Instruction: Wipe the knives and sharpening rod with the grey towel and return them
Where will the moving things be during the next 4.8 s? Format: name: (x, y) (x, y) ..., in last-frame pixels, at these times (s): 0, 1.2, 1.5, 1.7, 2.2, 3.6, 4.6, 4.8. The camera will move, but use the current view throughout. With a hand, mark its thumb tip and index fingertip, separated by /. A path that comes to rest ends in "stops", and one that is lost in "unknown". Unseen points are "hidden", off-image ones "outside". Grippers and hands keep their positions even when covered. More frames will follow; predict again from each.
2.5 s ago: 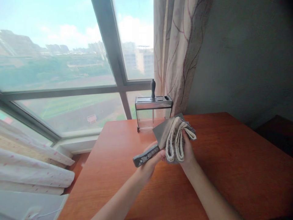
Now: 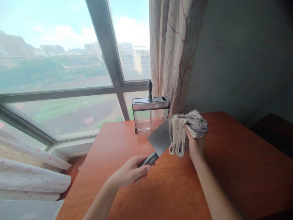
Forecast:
steel cleaver with dark handle: (160, 142) (156, 135) (155, 137) (153, 139) (162, 141) (157, 140) (156, 141) (157, 130)
folded grey towel: (187, 130) (198, 128) (176, 151) (171, 141) (182, 127) (179, 131) (174, 135) (158, 150)
left hand: (152, 167)/(154, 168) (151, 162)/(154, 161) (153, 164)/(153, 167) (154, 164)/(154, 165) (156, 169)/(154, 170) (152, 167)/(148, 169) (153, 167)/(153, 166) (151, 164)/(149, 166)
right hand: (186, 128)/(189, 123) (195, 129)/(200, 122) (175, 145)/(174, 138) (169, 137)/(172, 126) (183, 130)/(185, 121) (180, 131)/(177, 120) (173, 135)/(168, 125) (157, 152)/(149, 144)

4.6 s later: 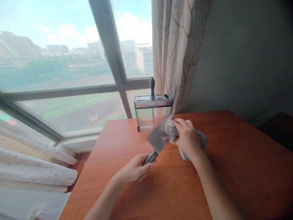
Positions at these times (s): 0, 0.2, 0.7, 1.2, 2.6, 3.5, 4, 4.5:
steel cleaver with dark handle: (158, 139) (159, 127) (157, 133) (165, 141) (149, 137) (154, 136) (152, 127) (160, 136)
folded grey towel: (176, 133) (160, 148) (184, 132) (201, 131) (164, 142) (181, 134) (181, 134) (178, 136)
left hand: (155, 164)/(155, 164) (153, 161)/(151, 164) (152, 161)/(152, 160) (144, 152)/(144, 145) (141, 149)/(142, 142) (140, 148)/(140, 141) (140, 145)/(138, 139) (149, 152)/(148, 145)
right hand: (176, 133)/(170, 123) (159, 150)/(151, 142) (182, 131)/(182, 120) (196, 126)/(200, 120) (162, 142)/(155, 133) (181, 131)/(185, 121) (187, 125)/(181, 122) unknown

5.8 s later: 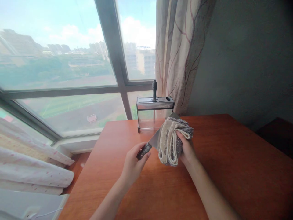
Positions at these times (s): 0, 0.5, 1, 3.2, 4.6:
steel cleaver with dark handle: (157, 140) (158, 141) (148, 149) (164, 147) (170, 145)
folded grey towel: (174, 139) (180, 139) (185, 145) (156, 161) (153, 162)
left hand: (149, 153)/(149, 146) (146, 153)/(147, 146) (129, 150)/(136, 143) (158, 159)/(163, 145) (157, 158)/(163, 147)
right hand: (176, 132)/(177, 127) (180, 131)/(180, 126) (183, 150)/(177, 133) (166, 130)/(160, 126) (164, 108)/(166, 109)

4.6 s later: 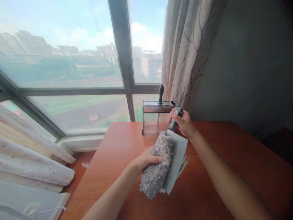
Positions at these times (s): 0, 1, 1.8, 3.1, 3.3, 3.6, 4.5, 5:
steel cleaver with dark handle: (176, 149) (165, 139) (153, 131) (157, 129) (154, 135) (152, 138) (154, 131) (152, 140)
folded grey towel: (158, 165) (137, 137) (144, 141) (149, 145) (136, 136) (131, 135) (147, 143) (135, 138)
left hand: (163, 160)/(168, 150) (136, 131)/(137, 130) (142, 135)/(144, 133) (148, 139)/(149, 136) (136, 132)/(138, 131) (131, 131)/(132, 129) (146, 137)/(147, 135) (134, 132)/(137, 131)
right hand: (171, 112)/(172, 113) (184, 141)/(183, 144) (166, 151)/(163, 149) (171, 149)/(168, 149) (171, 153)/(167, 150) (169, 154)/(165, 151) (164, 162)/(162, 153) (161, 167)/(157, 158)

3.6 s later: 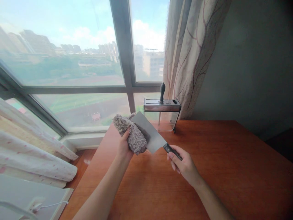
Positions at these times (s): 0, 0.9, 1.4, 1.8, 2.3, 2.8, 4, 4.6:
steel cleaver with dark handle: (152, 136) (155, 130) (152, 139) (154, 134) (153, 134) (155, 130) (160, 124) (166, 124)
folded grey towel: (131, 134) (148, 141) (136, 136) (144, 140) (140, 138) (146, 140) (158, 156) (155, 142)
left hand: (131, 129)/(133, 128) (146, 135)/(148, 133) (135, 130)/(137, 130) (142, 133)/(144, 132) (139, 132)/(142, 132) (144, 134)/(146, 133) (163, 149)/(161, 142) (158, 149)/(154, 138)
right hand: (170, 153)/(166, 150) (165, 161)/(162, 152) (161, 166)/(158, 157) (161, 164)/(158, 156) (160, 163)/(160, 154) (162, 160)/(163, 151) (164, 165)/(161, 148) (176, 144)/(173, 141)

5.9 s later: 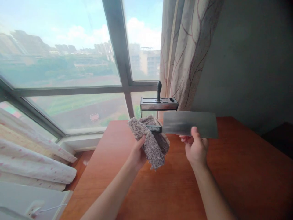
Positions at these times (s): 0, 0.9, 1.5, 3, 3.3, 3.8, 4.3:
steel cleaver with dark handle: (181, 124) (170, 128) (164, 133) (182, 123) (176, 126) (168, 130) (178, 127)
folded grey towel: (151, 142) (140, 128) (135, 129) (140, 135) (154, 148) (154, 152) (143, 143)
left hand: (144, 135)/(148, 134) (138, 124)/(139, 122) (132, 122)/(133, 120) (143, 133)/(138, 125) (154, 139)/(151, 130) (154, 143)/(154, 137) (143, 136)/(144, 130)
right hand: (193, 127)/(187, 135) (175, 134)/(171, 141) (168, 142)/(164, 147) (191, 129)/(189, 127) (184, 131)/(181, 129) (180, 133)/(178, 130) (189, 131)/(189, 127)

